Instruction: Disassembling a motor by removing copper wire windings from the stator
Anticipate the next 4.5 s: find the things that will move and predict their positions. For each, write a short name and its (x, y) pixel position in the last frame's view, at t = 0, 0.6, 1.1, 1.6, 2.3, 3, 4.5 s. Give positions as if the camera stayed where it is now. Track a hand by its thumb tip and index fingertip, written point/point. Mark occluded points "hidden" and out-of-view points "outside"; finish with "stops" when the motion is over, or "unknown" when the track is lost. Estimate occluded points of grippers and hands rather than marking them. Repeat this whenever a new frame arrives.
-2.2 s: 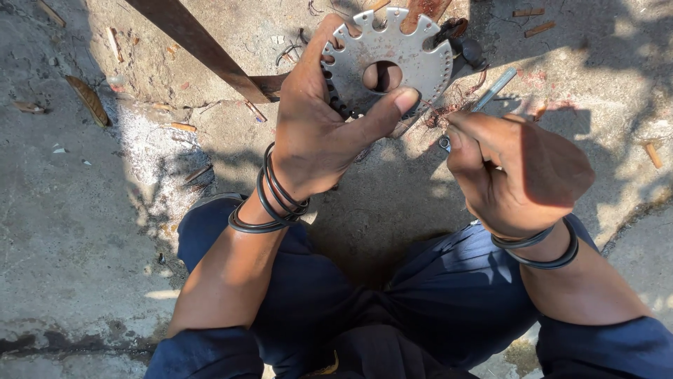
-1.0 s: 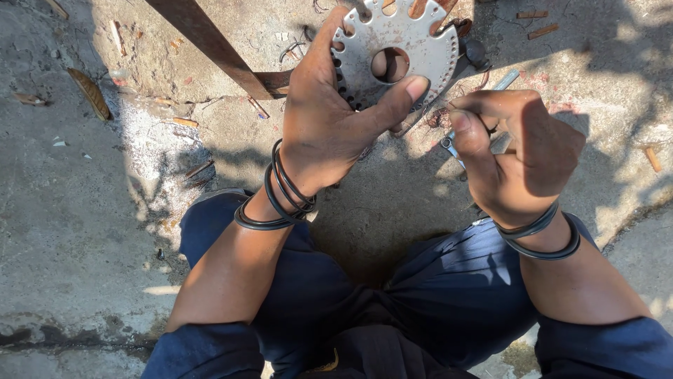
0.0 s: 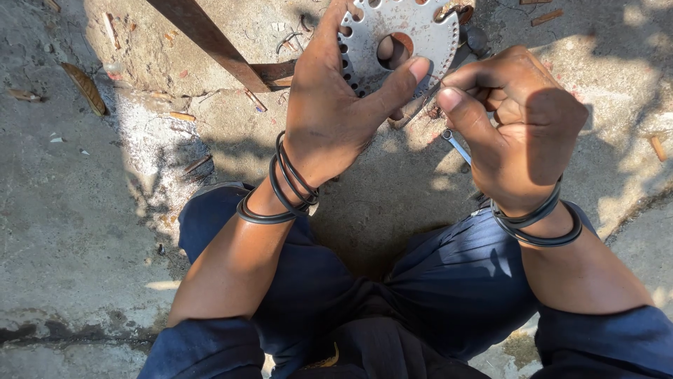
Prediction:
round metal wire gauge: (399, 43) (393, 42) (395, 44) (398, 45) (400, 53) (406, 43) (345, 25)
single thin copper wire strand: (439, 84) (432, 78) (432, 80) (433, 81) (435, 88) (445, 80) (459, 70)
left hand: (422, 72)/(397, 36) (417, 70)/(396, 35) (421, 71)/(399, 25) (424, 81)/(398, 32) (416, 75)/(400, 51) (423, 68)/(402, 28) (369, 33)/(337, 27)
right hand: (438, 93)/(450, 87) (442, 92)/(447, 87) (444, 92)/(447, 83) (447, 92)/(449, 81) (439, 94)/(449, 92) (454, 97)/(469, 113) (474, 85)/(496, 88)

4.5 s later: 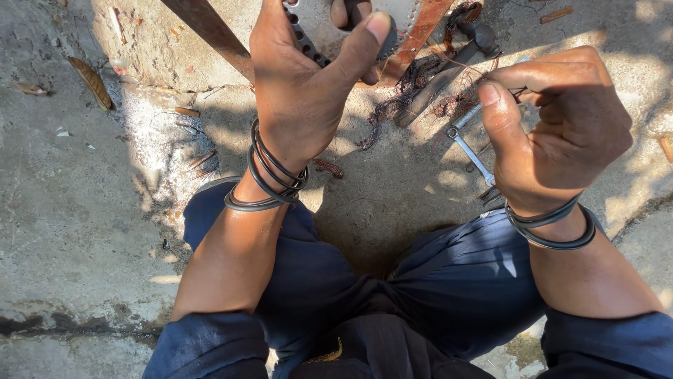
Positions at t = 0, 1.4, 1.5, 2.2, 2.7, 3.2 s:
round metal wire gauge: (352, 19) (405, 36) (405, 36) (408, 41) (409, 45) (409, 46)
single thin copper wire strand: (468, 66) (449, 67) (449, 67) (448, 66) (452, 66) (452, 70)
left hand: (377, 27)/(344, 21) (431, 53)/(400, 26) (433, 53)/(399, 30) (434, 59)/(406, 33) (439, 60)/(407, 38) (435, 66)/(409, 42)
right hand: (483, 81)/(505, 84) (451, 73)/(461, 65) (449, 72)/(461, 65) (445, 72)/(459, 65) (449, 69)/(465, 66) (456, 75)/(463, 65)

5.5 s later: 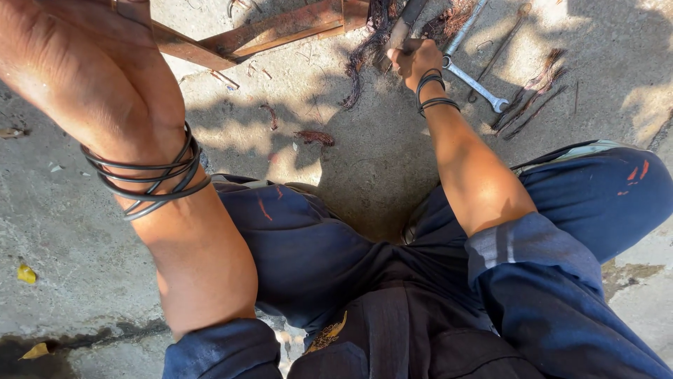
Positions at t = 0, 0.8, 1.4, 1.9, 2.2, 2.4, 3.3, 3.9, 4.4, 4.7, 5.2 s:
round metal wire gauge: hidden hidden (65, 67) (176, 90) (282, 76) (381, 76) (403, 56) (405, 72) (391, 60) (392, 54) (391, 41)
bundle of copper windings: hidden hidden outside outside outside outside outside outside outside outside (481, 4)
right hand: (393, 53)/(393, 55) (365, 56)/(371, 64) outside outside outside outside (461, 12)/outside outside outside outside outside

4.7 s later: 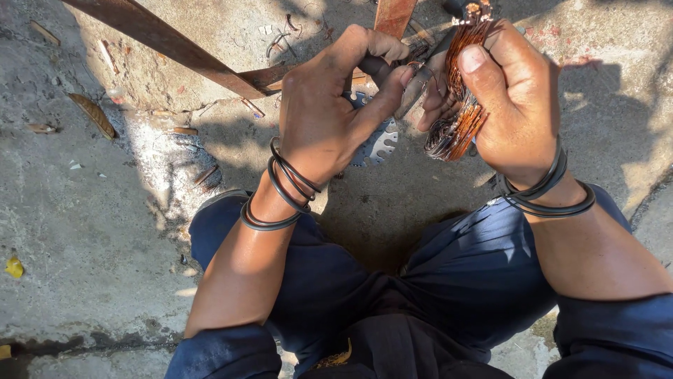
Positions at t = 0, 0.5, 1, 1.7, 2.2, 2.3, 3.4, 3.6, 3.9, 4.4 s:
round metal wire gauge: (371, 132) (367, 127) (376, 125) (388, 121) (377, 147) (380, 148) (403, 148) (398, 152) (382, 150) (373, 133)
bundle of copper windings: (463, 93) (447, 100) (446, 95) (464, 62) (464, 49) (464, 50) (473, 32) (470, 32) (462, 36) (463, 67)
left hand: (408, 76)/(398, 52) (409, 73)/(403, 34) (418, 78)/(427, 37) (420, 82)/(427, 33) (412, 86)/(411, 33) (416, 90)/(419, 38) (435, 92)/(427, 35) (430, 93)/(417, 60) (430, 98)/(401, 89) (404, 82)/(385, 79)
right hand: (470, 50)/(444, 44) (451, 66)/(433, 66) (450, 64)/(434, 58) (488, 59)/(475, 48) (508, 59)/(484, 40) (507, 59)/(485, 42) (511, 46)/(498, 32) (505, 49)/(494, 32) (479, 63)/(491, 43) (423, 102)/(476, 44)

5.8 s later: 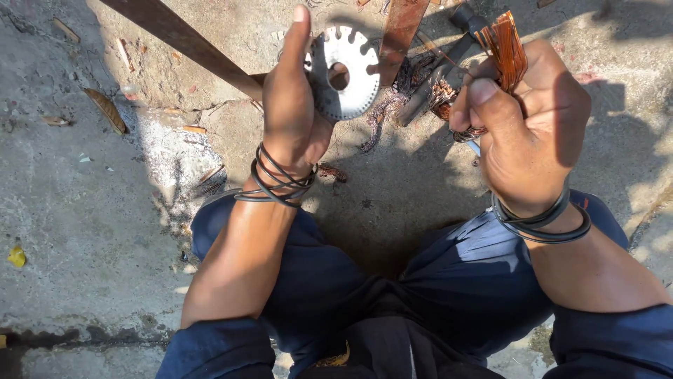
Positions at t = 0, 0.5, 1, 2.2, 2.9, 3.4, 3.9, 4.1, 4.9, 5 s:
round metal wire gauge: (341, 74) (356, 27) (390, 45) (376, 50) (372, 39) (367, 46) (367, 48) (368, 49) (371, 56) (374, 56)
bundle of copper windings: (498, 63) (500, 60) (478, 60) (474, 71) (463, 63) (451, 64) stops
left hand: (286, 23)/(327, 36) (338, 40)/(358, 23) (389, 69)/(378, 27) (409, 70)/(382, 39) (403, 68)/(376, 18) (398, 56)/(364, 38) (398, 62)/(370, 47) stops
right hand: (483, 84)/(484, 74) (480, 86)/(486, 70) (460, 85)/(466, 69) (434, 90)/(448, 78) (430, 87)/(431, 78) (420, 87)/(424, 91) (416, 82)/(427, 94) (415, 84)/(427, 95) (422, 80)/(436, 96) (423, 80)/(436, 94)

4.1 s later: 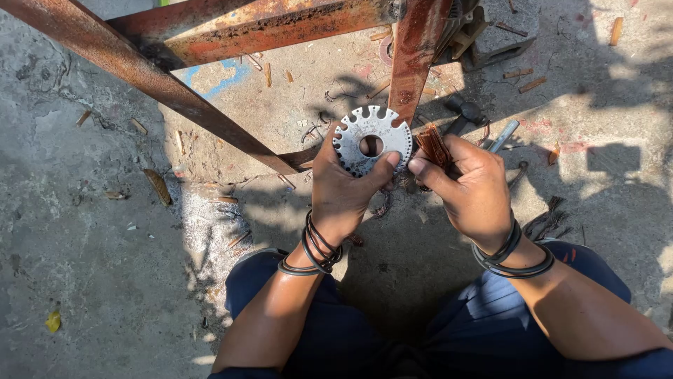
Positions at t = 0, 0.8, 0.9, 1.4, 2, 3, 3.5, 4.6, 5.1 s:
round metal wire gauge: (372, 143) (375, 147) (377, 147) (376, 145) (378, 147) (376, 149) (379, 147) (380, 150) (388, 160)
bundle of copper windings: (433, 148) (436, 150) (437, 150) (434, 153) (434, 155) (448, 161) (446, 158) (445, 161) (461, 192)
left hand: (393, 153)/(373, 142) (393, 153)/(371, 140) (395, 154)/(372, 140) (402, 157)/(371, 135) (397, 154)/(378, 144) (400, 157)/(369, 147) (401, 155)/(373, 143) (404, 162)/(381, 146) (412, 181)/(383, 147)
right hand: (410, 165)/(420, 173) (415, 162)/(428, 174) (416, 162)/(427, 172) (411, 166)/(423, 176) (412, 167)/(423, 173) (430, 173)/(438, 168) (425, 168)/(432, 171) (429, 169)/(435, 174) (435, 193)/(454, 183)

